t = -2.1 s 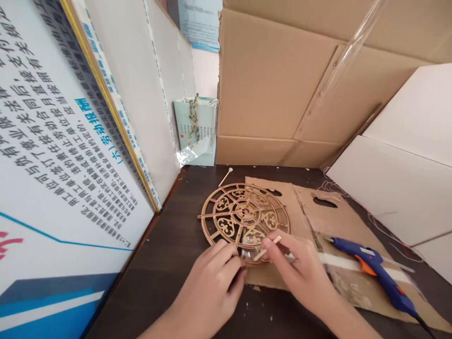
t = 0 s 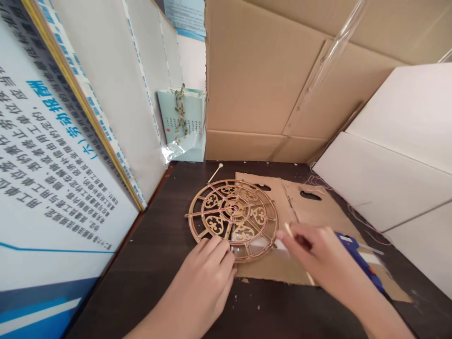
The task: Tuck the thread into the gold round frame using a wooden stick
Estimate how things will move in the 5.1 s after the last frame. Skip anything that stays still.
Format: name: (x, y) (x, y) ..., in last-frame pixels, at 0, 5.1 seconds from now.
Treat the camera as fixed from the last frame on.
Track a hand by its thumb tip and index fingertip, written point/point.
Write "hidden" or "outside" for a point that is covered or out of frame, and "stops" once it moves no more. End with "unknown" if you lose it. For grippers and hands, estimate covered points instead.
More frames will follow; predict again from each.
thin wooden stick: (299, 254) (280, 287)
left hand: (228, 265)/(233, 275) (243, 282)/(248, 291)

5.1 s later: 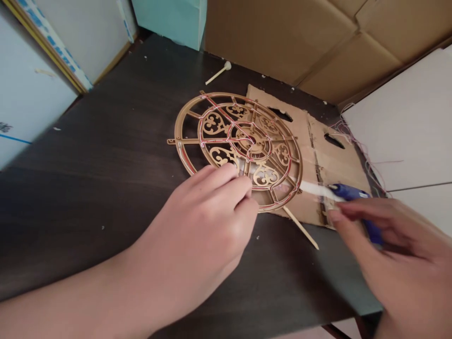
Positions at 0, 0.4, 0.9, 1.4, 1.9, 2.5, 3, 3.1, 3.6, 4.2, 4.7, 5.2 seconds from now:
thin wooden stick: (301, 227) (297, 224) (306, 206) (306, 186) (312, 194) (305, 196) (303, 194) (303, 195) (304, 197) (306, 203) stops
left hand: (241, 213)/(247, 224) (235, 217)/(249, 225) (239, 213)/(251, 224) (241, 211)/(254, 220) (241, 211)/(253, 220) (244, 212)/(255, 220) stops

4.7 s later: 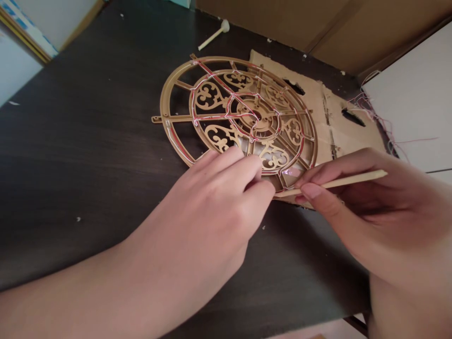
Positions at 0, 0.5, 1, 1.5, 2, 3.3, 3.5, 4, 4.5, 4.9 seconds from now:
thin wooden stick: (331, 185) (330, 184) (329, 183) (328, 182) (329, 183) (332, 184) (341, 184) (331, 187) stops

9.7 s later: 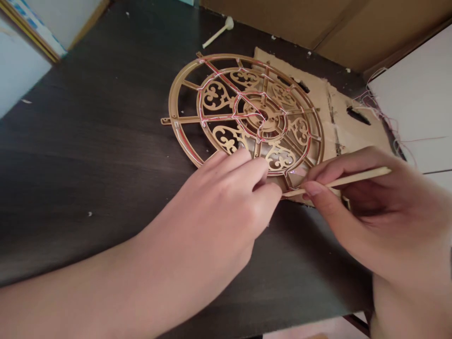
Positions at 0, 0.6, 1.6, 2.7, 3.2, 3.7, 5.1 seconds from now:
thin wooden stick: (336, 183) (345, 180) (339, 185) (328, 178) (331, 177) (378, 170) hidden
left hand: (252, 197)/(267, 212) (247, 198)/(265, 210) (250, 198)/(263, 214) (247, 200)/(267, 210) (248, 198)/(267, 213) (248, 199)/(267, 211) (282, 219)/(285, 200)
right hand: (307, 185)/(316, 186) (313, 182)/(326, 184) (307, 186)/(320, 188) (301, 183)/(315, 183) (307, 180)/(320, 181) (337, 169)/(358, 170) unknown

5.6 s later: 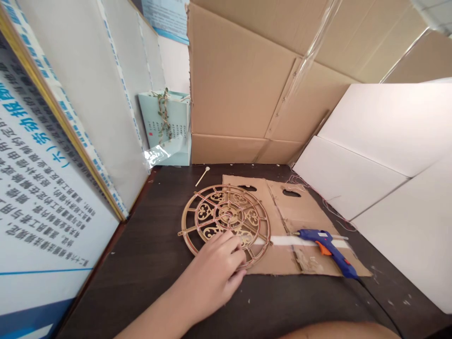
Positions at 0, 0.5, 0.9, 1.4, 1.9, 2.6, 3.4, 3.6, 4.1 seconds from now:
left hand: (241, 268)/(240, 273) (227, 252)/(236, 257) (228, 251)/(236, 258) stops

